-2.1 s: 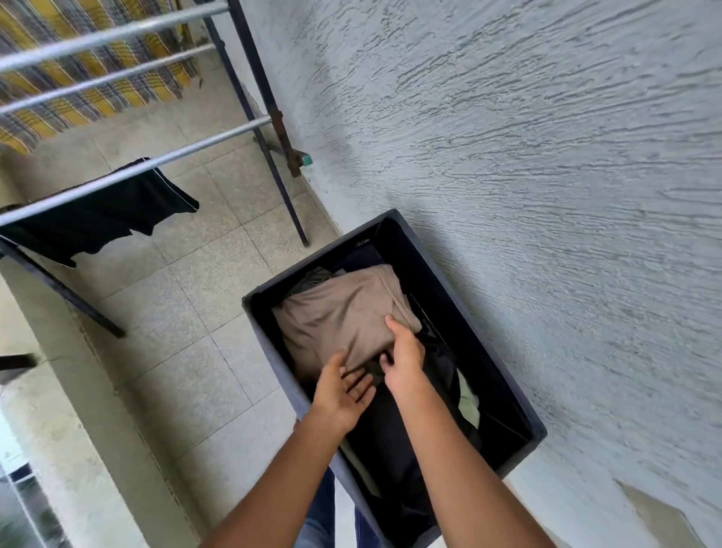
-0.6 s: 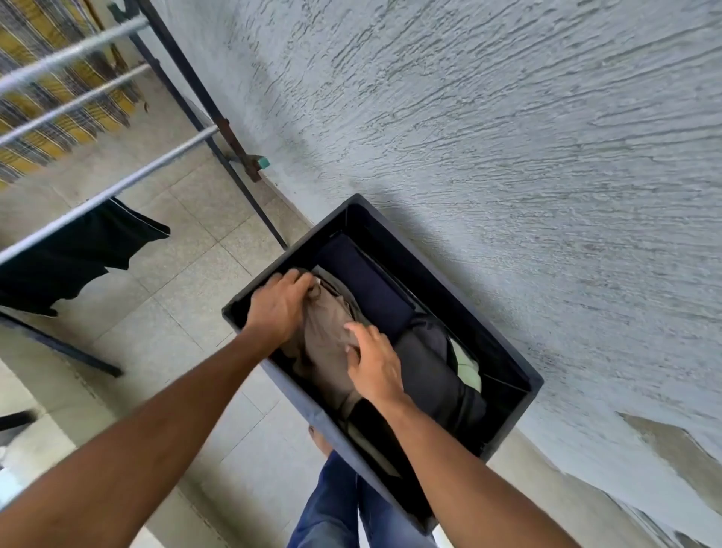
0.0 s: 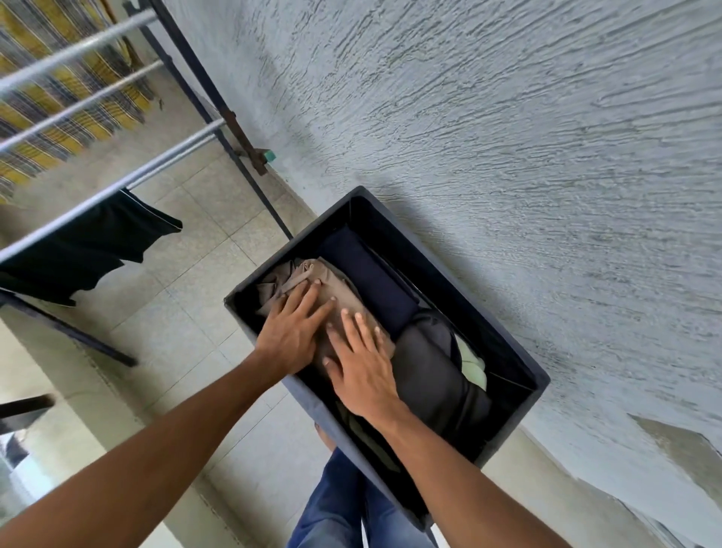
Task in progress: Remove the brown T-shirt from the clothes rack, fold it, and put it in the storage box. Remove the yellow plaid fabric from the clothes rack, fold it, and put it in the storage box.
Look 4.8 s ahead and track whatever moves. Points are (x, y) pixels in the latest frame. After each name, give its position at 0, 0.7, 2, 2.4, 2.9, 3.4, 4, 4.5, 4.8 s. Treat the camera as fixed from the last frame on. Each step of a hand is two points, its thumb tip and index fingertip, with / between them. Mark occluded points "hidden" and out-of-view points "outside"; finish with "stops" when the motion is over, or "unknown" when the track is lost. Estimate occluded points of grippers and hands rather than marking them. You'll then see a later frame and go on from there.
brown T-shirt: (329, 303) (329, 331) stops
yellow plaid fabric: (62, 90) (62, 90) (62, 90) outside outside outside outside hidden outside
left hand: (314, 336)/(327, 302) (264, 338)/(275, 327) unknown
right hand: (330, 359)/(334, 325) (334, 334)/(328, 333) unknown

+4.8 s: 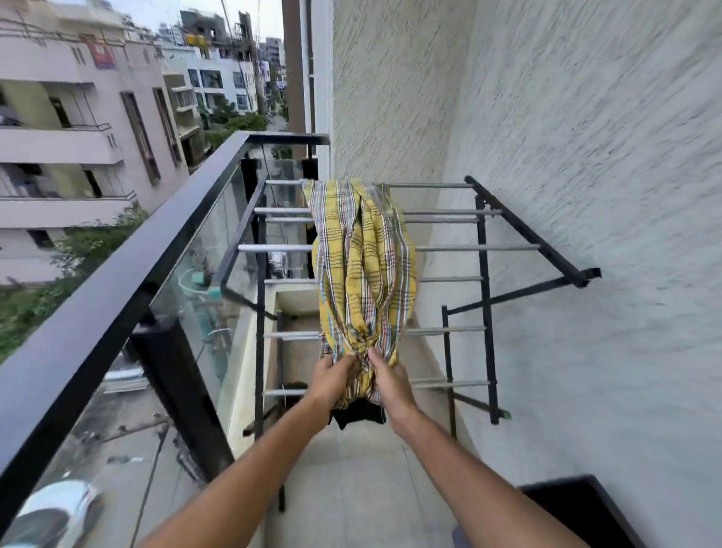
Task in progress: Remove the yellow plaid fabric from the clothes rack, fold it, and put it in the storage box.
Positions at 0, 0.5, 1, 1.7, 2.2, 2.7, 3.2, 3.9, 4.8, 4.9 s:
yellow plaid fabric: (361, 282) (380, 421) outside hidden hidden hidden hidden hidden hidden hidden
left hand: (353, 356)/(356, 362) outside outside unknown
right hand: (368, 350)/(363, 356) outside outside unknown

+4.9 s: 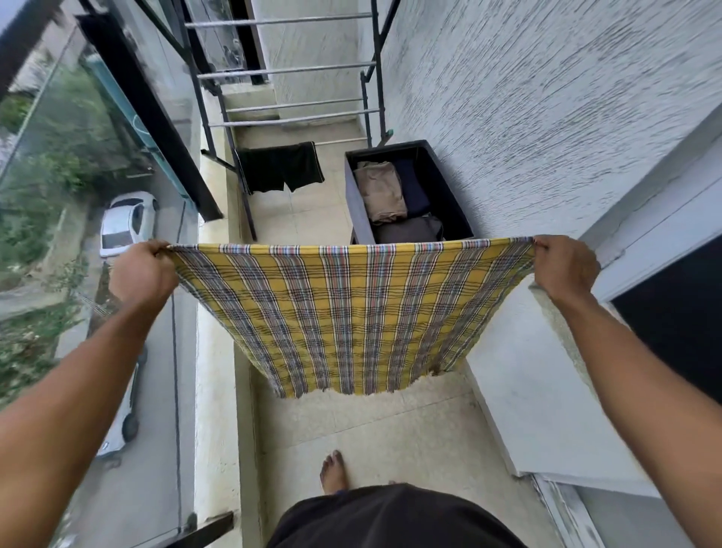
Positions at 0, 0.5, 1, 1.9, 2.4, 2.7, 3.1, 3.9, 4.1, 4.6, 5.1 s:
yellow plaid fabric: (353, 316) (360, 316) (364, 329) (357, 336) (357, 301) (349, 297) (344, 301) (346, 294) (349, 284) (331, 300) (309, 272)
left hand: (161, 257)/(169, 245) (152, 251)/(154, 246) (204, 262)/(217, 241) (336, 249)/(349, 251) (307, 233)/(312, 223) (268, 239)/(272, 233) (261, 231)/(250, 228) (263, 238)/(260, 236) (255, 237)/(247, 240) (238, 246)/(232, 255) (196, 223)/(242, 254)
right hand: (547, 247)/(539, 247) (549, 263)/(541, 264) (518, 261)/(526, 245) (347, 250)/(341, 210) (413, 287)/(416, 246) (444, 283)/(438, 280) (444, 251)/(433, 242) (455, 234)/(439, 227) (439, 235)/(431, 215) (422, 249)/(421, 245) (376, 228)/(366, 256)

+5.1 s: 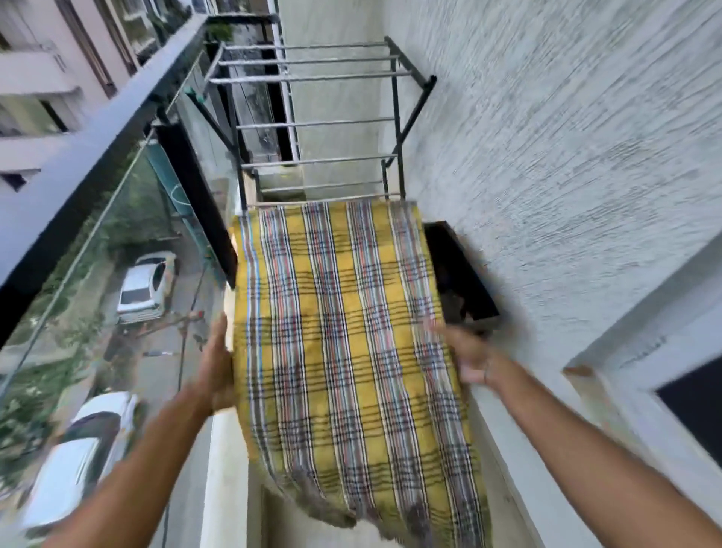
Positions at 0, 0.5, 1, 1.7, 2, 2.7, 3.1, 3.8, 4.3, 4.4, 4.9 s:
yellow plaid fabric: (350, 362) (350, 436) (352, 386) (348, 425) (354, 402) (343, 385) (346, 342) (415, 144) (416, 265) (416, 257) (402, 276)
left hand: (248, 314)/(284, 341) (284, 429)/(288, 427) (285, 344)/(285, 354) (290, 371)/(290, 375) (285, 369)/(277, 369) (262, 354)/(262, 355) (276, 313)/(273, 318) (343, 160)/(346, 163) (370, 283)/(366, 296) (370, 261)/(366, 273) (368, 277)/(361, 293)
right hand: (417, 321)/(403, 344) (414, 396)/(410, 394) (427, 354)/(420, 354) (433, 362)/(428, 367) (430, 349)/(435, 350) (414, 337)/(414, 332) (432, 306)/(433, 303) (479, 149)/(483, 147) (474, 271)/(472, 270) (465, 251)/(463, 252) (449, 274)/(458, 278)

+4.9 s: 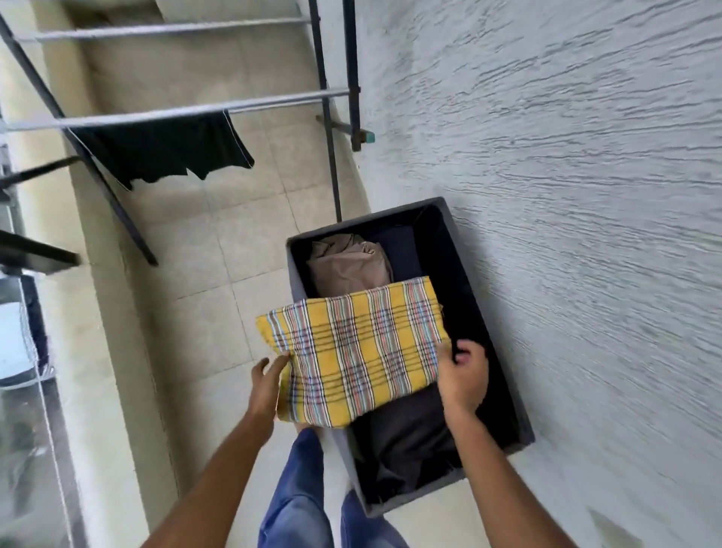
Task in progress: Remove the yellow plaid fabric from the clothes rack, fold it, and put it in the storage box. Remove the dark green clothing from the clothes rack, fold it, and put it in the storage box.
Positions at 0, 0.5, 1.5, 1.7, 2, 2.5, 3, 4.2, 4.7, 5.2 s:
yellow plaid fabric: (357, 350) (358, 356) (307, 365) (321, 364) (377, 307) (368, 282) (385, 287) stops
left hand: (290, 352)/(280, 360) (280, 397)/(288, 372) (294, 386)/(295, 364) (308, 383)/(313, 359) (357, 324)/(351, 298) (361, 340)/(358, 285) (288, 283)/(298, 272) (108, 200)/(114, 192) (117, 151)/(113, 151) (86, 128)/(88, 140)
right hand: (443, 343)/(457, 344) (430, 357)/(435, 352) (356, 361)/(362, 349) (349, 369)/(343, 366) (407, 317)/(415, 300) (376, 303)/(387, 270) (343, 282)/(340, 274) (177, 197)/(179, 206) (204, 129)/(224, 121) (204, 120)/(211, 113)

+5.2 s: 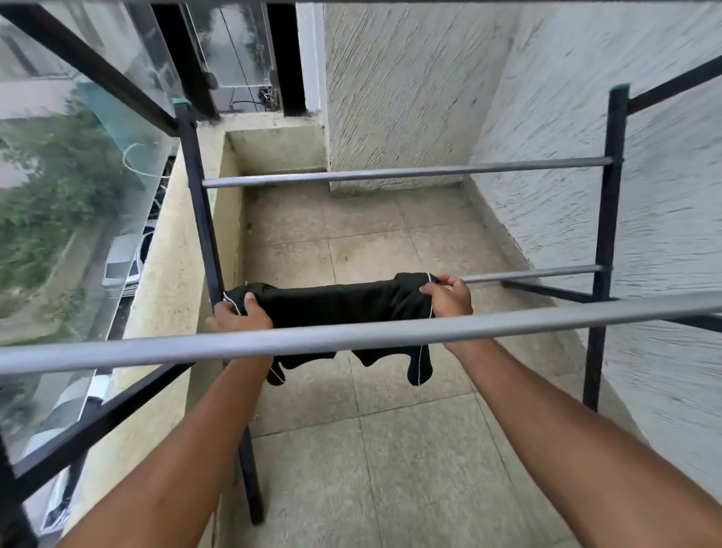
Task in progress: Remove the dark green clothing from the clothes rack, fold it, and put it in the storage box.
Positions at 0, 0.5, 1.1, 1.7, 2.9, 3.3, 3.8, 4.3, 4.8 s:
dark green shorts: (336, 316) (378, 366) hidden hidden hidden hidden hidden hidden hidden
left hand: (245, 297)/(239, 313) (307, 415)/(300, 394) unknown
right hand: (421, 290)/(432, 280) (425, 359)/(408, 361) unknown

